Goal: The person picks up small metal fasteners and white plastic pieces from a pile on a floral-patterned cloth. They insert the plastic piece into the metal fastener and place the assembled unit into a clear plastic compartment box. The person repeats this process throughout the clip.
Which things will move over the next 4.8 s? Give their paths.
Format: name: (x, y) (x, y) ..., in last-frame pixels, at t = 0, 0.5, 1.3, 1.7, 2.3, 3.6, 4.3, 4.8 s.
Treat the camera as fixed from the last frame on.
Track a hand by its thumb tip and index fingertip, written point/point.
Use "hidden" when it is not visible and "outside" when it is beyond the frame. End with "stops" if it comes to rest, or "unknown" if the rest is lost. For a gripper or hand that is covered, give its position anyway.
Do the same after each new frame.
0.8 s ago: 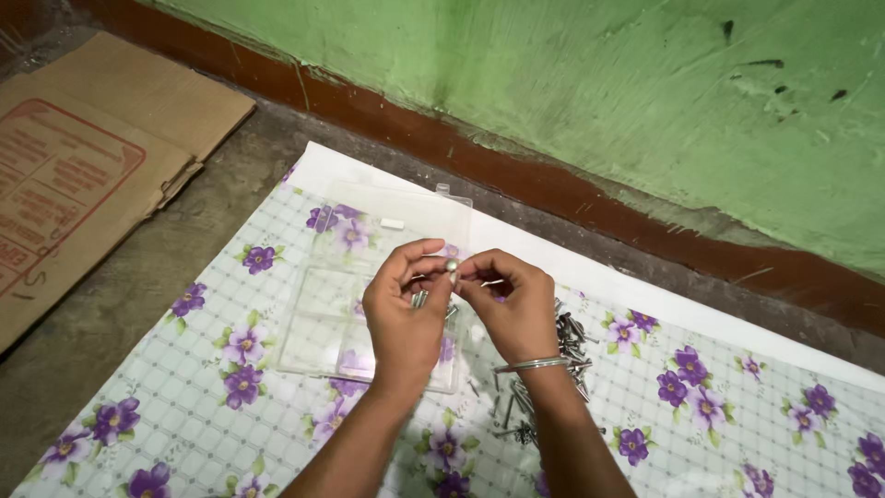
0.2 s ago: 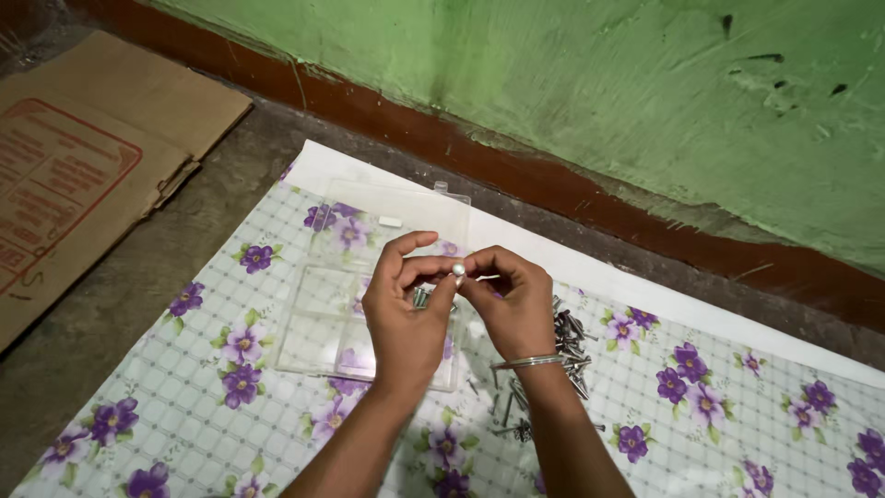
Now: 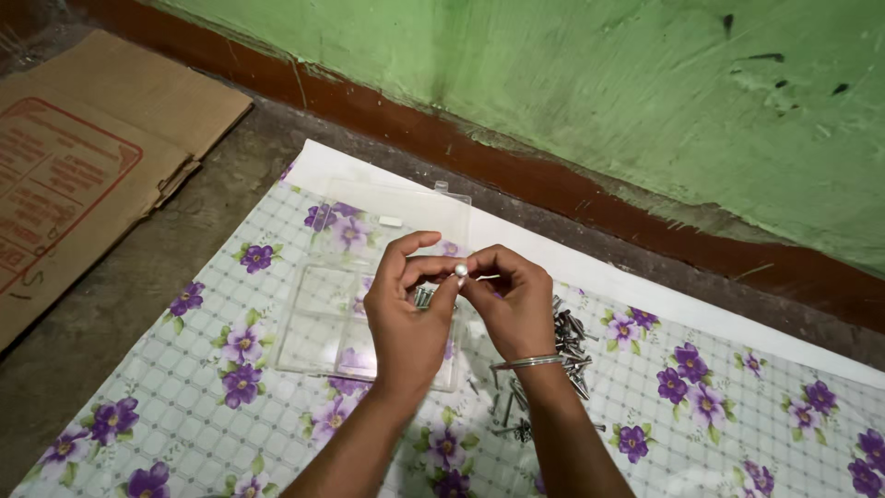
silver metal screw: (460, 273) (461, 266) (451, 260) (450, 268) (447, 300) (441, 302) hidden hidden
left hand: (459, 277)/(438, 236) (458, 275)/(450, 254) (451, 268)/(448, 260) (440, 269)/(447, 262) (429, 306)/(440, 288) (429, 354)/(420, 327) (434, 343)/(430, 316) (435, 336)/(429, 304)
right hand: (461, 278)/(466, 272) (463, 275)/(471, 273) (457, 279)/(464, 273) (458, 275)/(460, 244) (459, 288)/(462, 281) (453, 302)/(461, 296) (444, 314)/(450, 319) (446, 314)/(442, 308)

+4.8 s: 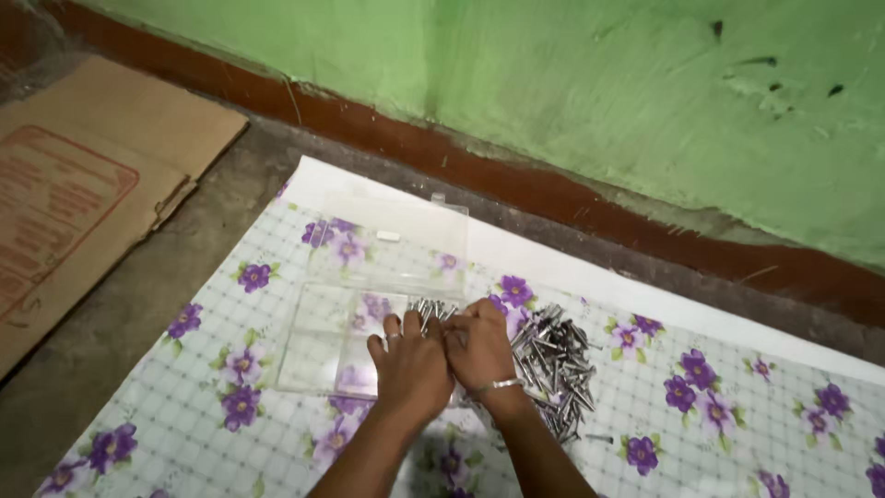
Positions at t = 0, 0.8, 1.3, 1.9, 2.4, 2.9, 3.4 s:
silver metal screw: hidden hidden hidden hidden (488, 381) (465, 305) (464, 305)
left hand: (440, 358)/(432, 325) (445, 362)/(445, 323) (508, 412)/(517, 377) (498, 420)/(502, 402) (482, 389)/(491, 372) (469, 328)/(467, 326) (465, 316)/(463, 306)
right hand: (450, 334)/(446, 328) (457, 334)/(450, 325) (515, 384)/(526, 386) (520, 421)/(528, 419) (488, 387)/(505, 380) (467, 317)/(467, 312) (462, 312)/(465, 306)

